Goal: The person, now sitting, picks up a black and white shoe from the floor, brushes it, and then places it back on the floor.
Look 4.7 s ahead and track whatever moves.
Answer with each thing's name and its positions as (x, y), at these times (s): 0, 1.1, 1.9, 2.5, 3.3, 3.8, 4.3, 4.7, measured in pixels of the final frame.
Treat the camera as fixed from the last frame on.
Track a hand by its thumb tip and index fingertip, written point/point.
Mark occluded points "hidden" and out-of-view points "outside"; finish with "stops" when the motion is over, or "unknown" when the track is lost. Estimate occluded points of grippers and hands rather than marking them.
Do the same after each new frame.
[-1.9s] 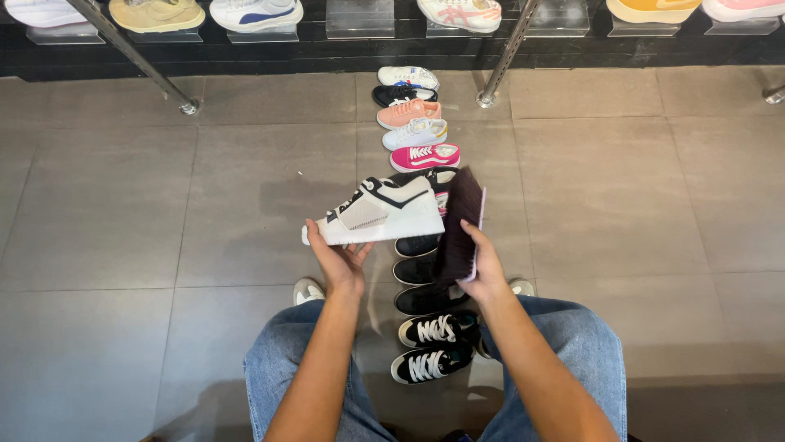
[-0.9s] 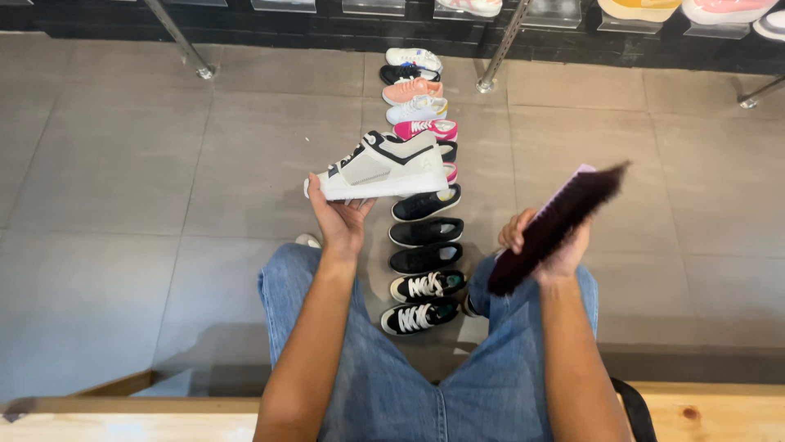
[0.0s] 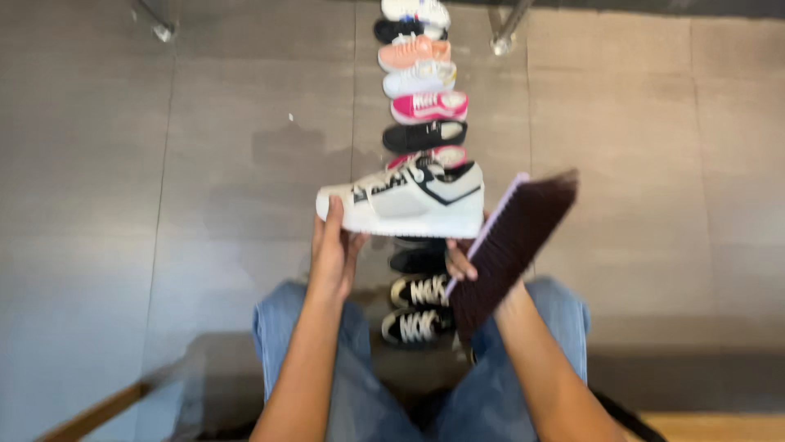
white sneaker with black trim: (405, 201) (393, 10) outside outside outside hidden hidden hidden
lilac brush with dark bristles: (512, 252) outside outside outside (466, 242) (516, 195) (555, 202) (592, 198)
left hand: (338, 202)/(340, 200) outside outside outside unknown
right hand: (500, 212)/(474, 213) outside outside outside (464, 232)/(437, 238) (520, 184)/(491, 190) (570, 199)/(536, 208) (609, 193)/(581, 204)

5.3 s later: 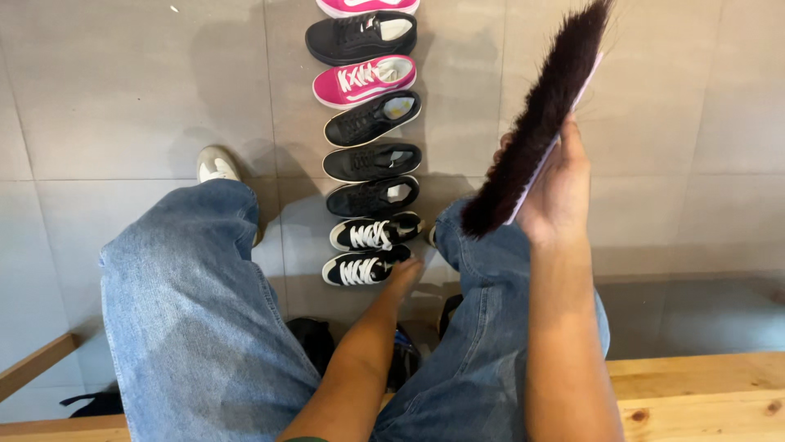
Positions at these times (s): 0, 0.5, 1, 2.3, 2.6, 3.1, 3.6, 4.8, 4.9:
lilac brush with dark bristles: (540, 123) (529, 116) (483, 145) (339, 271) (270, 391) (180, 160) (255, 264) (190, 166) (154, 202)
black sneaker with white laces and cream toe: (365, 269) (370, 270) (332, 232) (275, 224) (225, 206) (236, 205) (198, 160) (224, 194) (203, 176)
left hand: (431, 264)/(417, 261) (409, 265)/(395, 266) (320, 281)/(294, 263) (204, 242)/(260, 231) (147, 247)/(197, 218) (163, 239)/(222, 203) (108, 186)/(170, 165) (137, 216)/(191, 194) (125, 210)/(182, 185)
right hand: (568, 117)/(526, 135) (559, 116)/(521, 121) (499, 127)/(459, 160) (350, 261)/(346, 229) (271, 415)/(317, 326) (198, 178)/(159, 63) (274, 296)/(267, 208) (209, 209)/(164, 86) (198, 270)/(160, 144)

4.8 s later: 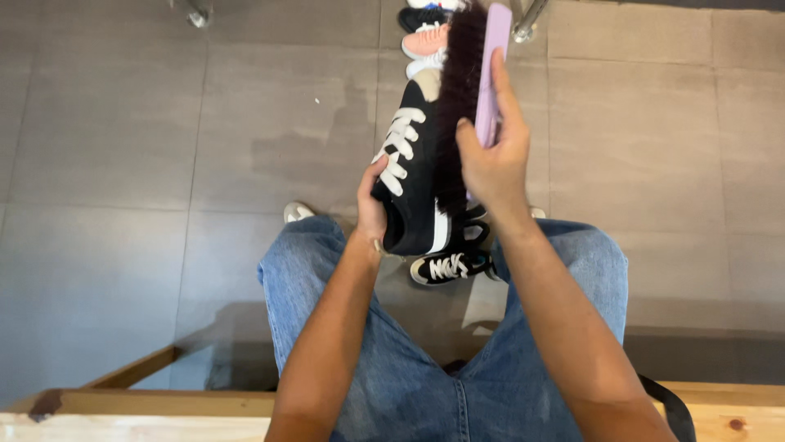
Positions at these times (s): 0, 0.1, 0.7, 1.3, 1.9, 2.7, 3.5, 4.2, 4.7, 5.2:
lilac brush with dark bristles: (472, 104) (445, 124) (486, 125) (459, 147) (486, 129) (460, 146) (417, 178) (485, 131) (486, 134) (500, 137)
black sneaker with white laces and cream toe: (413, 166) (401, 156) (409, 148) (393, 148) (398, 150) (402, 151) (390, 147) (399, 151) (399, 151) (401, 157)
left hand: (391, 157)/(415, 151) (383, 155)/(407, 149) (379, 141)/(407, 143) (349, 140)/(391, 129) (358, 139)/(401, 132) (365, 139)/(407, 137) (357, 137)/(398, 128) (361, 134)/(394, 127) (355, 139)/(397, 130) (360, 142)/(404, 134)
right hand: (460, 135)/(491, 62) (445, 170)/(468, 91) (465, 160)/(507, 95) (456, 173)/(482, 116) (476, 159)/(517, 98) (458, 172)/(484, 117) (434, 206)/(452, 146) (472, 161)/(513, 107) (481, 161)/(520, 106) (501, 152)/(539, 116)

